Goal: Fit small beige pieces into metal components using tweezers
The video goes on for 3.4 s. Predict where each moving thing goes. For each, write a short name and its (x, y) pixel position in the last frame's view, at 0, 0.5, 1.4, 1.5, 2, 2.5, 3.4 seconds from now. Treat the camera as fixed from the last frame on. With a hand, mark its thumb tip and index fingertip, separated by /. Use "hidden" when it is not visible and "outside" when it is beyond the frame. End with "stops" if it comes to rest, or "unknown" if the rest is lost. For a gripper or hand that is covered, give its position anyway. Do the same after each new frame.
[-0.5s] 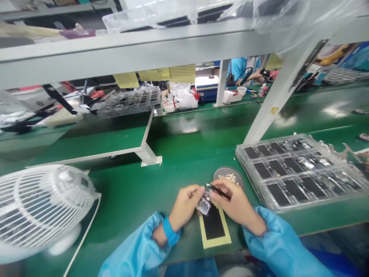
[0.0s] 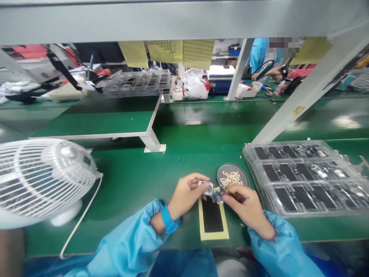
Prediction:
small purple metal casing: (206, 189) (212, 185) (214, 188) (214, 188) (217, 190) (217, 189) (210, 189)
left hand: (213, 186)/(210, 180) (213, 191)/(214, 178) (215, 195)/(217, 181) (215, 194)/(218, 181) (219, 198)/(219, 184) (215, 193)/(220, 187) (209, 192)/(217, 185)
right hand: (222, 194)/(227, 199) (219, 189)/(221, 197) (220, 188)/(225, 198) (220, 188)/(226, 198) (219, 193)/(222, 184) (215, 189)/(224, 194) (218, 193)/(216, 190)

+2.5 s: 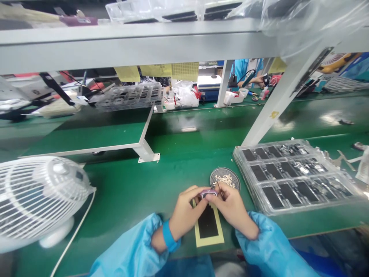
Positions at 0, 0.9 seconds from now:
black tweezers: (220, 190) (218, 198)
right hand: (207, 194)/(216, 198) (210, 197)/(208, 195)

